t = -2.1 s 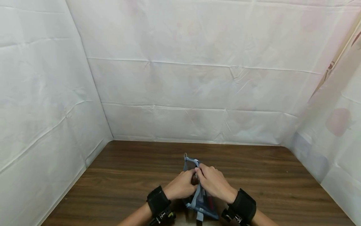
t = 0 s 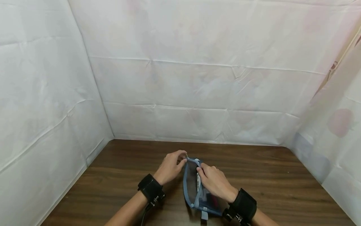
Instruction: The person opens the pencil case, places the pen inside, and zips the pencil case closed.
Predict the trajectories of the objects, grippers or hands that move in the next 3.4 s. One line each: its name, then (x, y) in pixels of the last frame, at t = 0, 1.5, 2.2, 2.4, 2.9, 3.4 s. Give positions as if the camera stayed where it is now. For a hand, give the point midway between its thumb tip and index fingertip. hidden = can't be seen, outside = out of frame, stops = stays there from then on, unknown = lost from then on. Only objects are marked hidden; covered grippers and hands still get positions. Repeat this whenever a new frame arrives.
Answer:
left hand: (187, 158) (186, 164) (188, 167) (188, 166) (191, 176) (192, 182)
right hand: (198, 175) (194, 162) (191, 168) (192, 167) (194, 164) (195, 164)

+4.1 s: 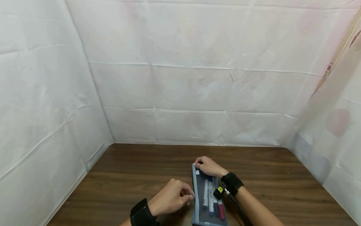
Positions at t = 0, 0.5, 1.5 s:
left hand: (193, 200) (196, 210) (195, 220)

